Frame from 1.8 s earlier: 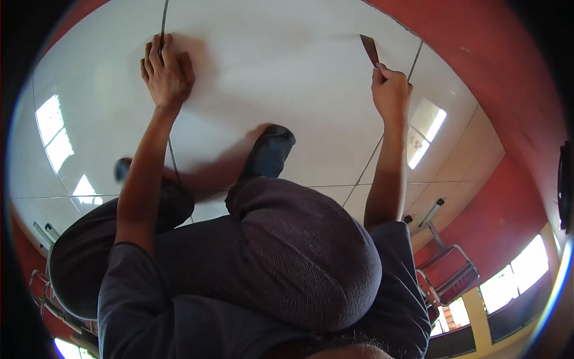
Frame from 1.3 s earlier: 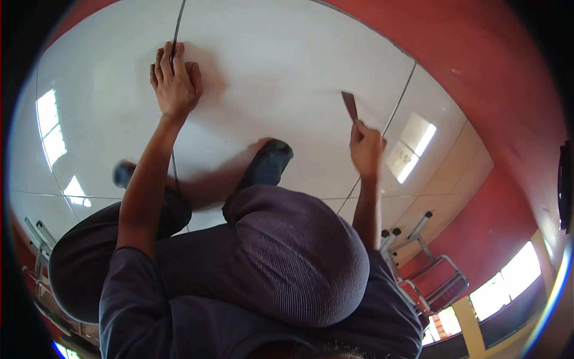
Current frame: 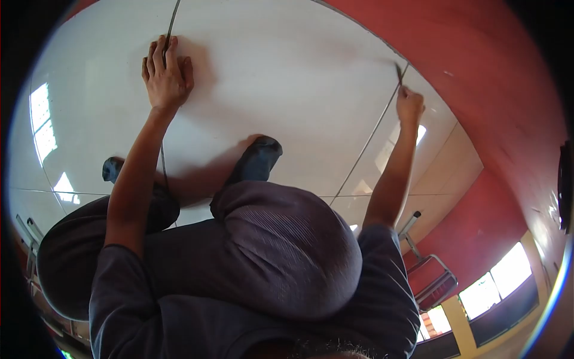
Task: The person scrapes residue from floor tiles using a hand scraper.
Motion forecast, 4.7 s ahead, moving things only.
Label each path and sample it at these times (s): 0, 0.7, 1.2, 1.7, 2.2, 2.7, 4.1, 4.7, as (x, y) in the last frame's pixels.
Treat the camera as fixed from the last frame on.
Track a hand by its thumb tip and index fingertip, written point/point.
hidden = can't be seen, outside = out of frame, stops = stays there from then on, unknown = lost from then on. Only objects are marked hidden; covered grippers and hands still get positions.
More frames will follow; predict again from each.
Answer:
metal scraper with pale handle: (401, 84) (396, 103) (363, 140) (366, 108) (371, 90) (350, 105) (300, 100) (277, 122)
right hand: (398, 95)/(399, 101) (394, 112)/(392, 118) (363, 144)/(361, 145) (364, 113)/(363, 120) (370, 96)/(372, 100) (352, 102)/(354, 107) (297, 109)/(300, 106) (281, 136)/(280, 133)

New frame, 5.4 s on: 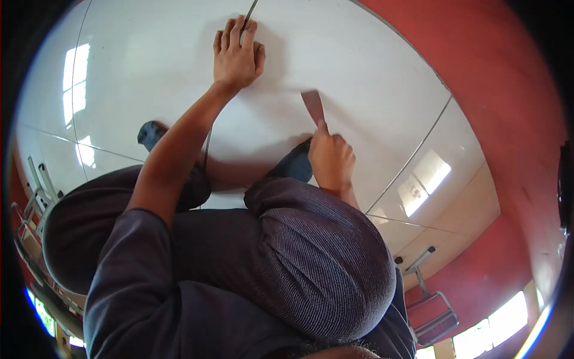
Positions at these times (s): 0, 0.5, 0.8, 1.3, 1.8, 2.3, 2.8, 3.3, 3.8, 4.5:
metal scraper with pale handle: (320, 122) (303, 86) (300, 98) (277, 96) (281, 120) (346, 124) (424, 148) (410, 170) (418, 163) (348, 117)
left hand: (260, 46)/(255, 22) (247, 44)/(252, 26) (234, 48)/(245, 31) (193, 68)/(202, 59) (181, 64)/(188, 54) (318, 268)/(331, 245) outside/(317, 357) outside outside outside/(286, 357)
right hand: (324, 137)/(326, 131) (311, 105)/(312, 99) (307, 113)/(308, 104) (285, 110)/(283, 95) (289, 132)/(288, 120) (352, 133)/(350, 122) (430, 160)/(427, 142) (416, 182)/(415, 164) (424, 172)/(423, 157) (364, 130)/(353, 108)

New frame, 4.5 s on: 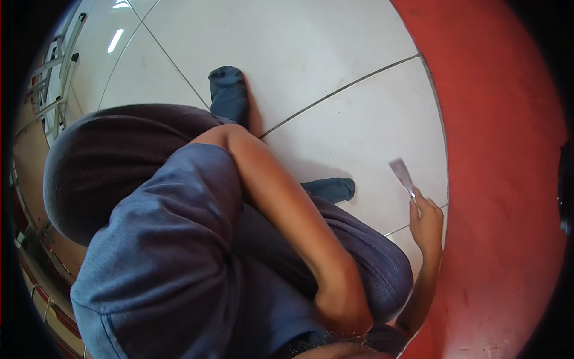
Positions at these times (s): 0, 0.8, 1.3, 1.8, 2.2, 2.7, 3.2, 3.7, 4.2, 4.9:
metal scraper with pale handle: (411, 190) (319, 88) (314, 93) (302, 76) (313, 92) (314, 79) (282, 86) (302, 79) (291, 91) (322, 95)
left hand: (324, 342)/(331, 337) (316, 77)/(333, 80) (310, 76)/(321, 85) (301, 61)/(311, 69) (313, 78)/(322, 88) (317, 66)/(326, 77) (277, 69)/(290, 75) (303, 65)/(313, 74) (292, 73)/(299, 85) (337, 83)/(335, 96)
right hand: (415, 203)/(416, 187) (322, 102)/(323, 89) (317, 106)/(319, 98) (304, 86)/(306, 76) (312, 106)/(315, 94) (316, 93)/(315, 80) (287, 97)/(284, 83) (300, 94)/(300, 81) (285, 103)/(284, 94) (306, 115)/(316, 100)

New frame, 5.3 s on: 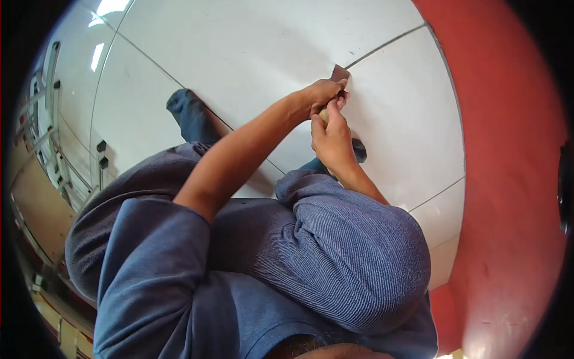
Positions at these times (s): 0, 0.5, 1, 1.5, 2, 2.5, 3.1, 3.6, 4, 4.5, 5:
metal scraper with pale handle: (332, 94) (354, 72) (358, 77) (370, 81) (374, 107) (374, 123) (372, 119) (369, 115) (364, 124) (366, 109) (386, 89)
left hand: (346, 77)/(347, 92) (357, 55)/(361, 72) (363, 57)/(370, 69) (372, 60)/(376, 74) (378, 88)/(381, 102) (363, 96)/(374, 109) (365, 94)/(374, 109) (366, 92)/(373, 108) (358, 99)/(368, 115) (364, 84)/(371, 101) (386, 67)/(391, 84)
right hand: (313, 114)/(322, 102) (348, 88)/(347, 80) (363, 84)/(361, 80) (372, 90)/(369, 91) (373, 127)/(379, 113) (382, 136)/(382, 126) (380, 132)/(380, 122) (373, 131)/(375, 121) (369, 139)/(369, 133) (369, 123)/(371, 114) (391, 98)/(389, 95)

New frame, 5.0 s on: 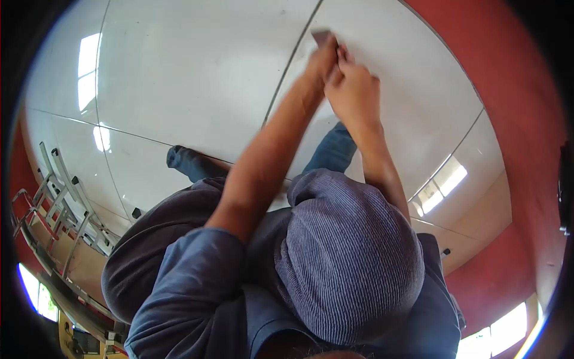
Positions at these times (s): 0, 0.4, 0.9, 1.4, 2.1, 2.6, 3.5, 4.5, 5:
metal scraper with pale handle: (334, 57) (344, 50) (351, 98) (364, 62) (357, 79) (338, 94) (360, 54) (388, 61) (382, 81)
left hand: (327, 32)/(341, 47) (339, 25)/(349, 40) (345, 74)/(354, 88) (364, 49)/(374, 64) (352, 57)/(363, 73) (331, 69)/(342, 84) (355, 33)/(365, 46) (388, 41)/(397, 57) (382, 59)/(391, 73)
right hand: (336, 65)/(336, 62) (348, 66)/(348, 64) (354, 101)/(354, 94) (368, 76)/(367, 82) (359, 97)/(360, 89) (346, 108)/(343, 100) (367, 62)/(364, 67) (394, 76)/(390, 82) (390, 90)/(386, 91)

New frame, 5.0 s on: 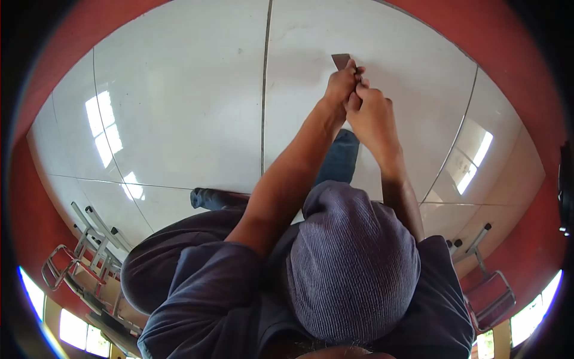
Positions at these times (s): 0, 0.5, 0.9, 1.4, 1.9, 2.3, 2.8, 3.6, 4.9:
metal scraper with pale handle: (352, 81) (336, 46) (321, 36) (307, 73) (290, 44) (298, 83) (294, 110) (363, 39) (352, 40)
left hand: (347, 57)/(361, 68) (334, 25)/(349, 35) (317, 16)/(328, 25) (296, 50)/(308, 58) (282, 25)/(298, 33) (287, 63)/(304, 70) (277, 89)/(295, 96) (377, 80)/(368, 46) (339, 84)/(324, 53)
right hand: (356, 90)/(356, 91) (343, 62)/(345, 68) (330, 50)/(330, 56) (307, 80)/(311, 83) (293, 60)/(296, 59) (304, 101)/(303, 90) (300, 127)/(297, 111) (380, 55)/(368, 40) (374, 60)/(357, 34)

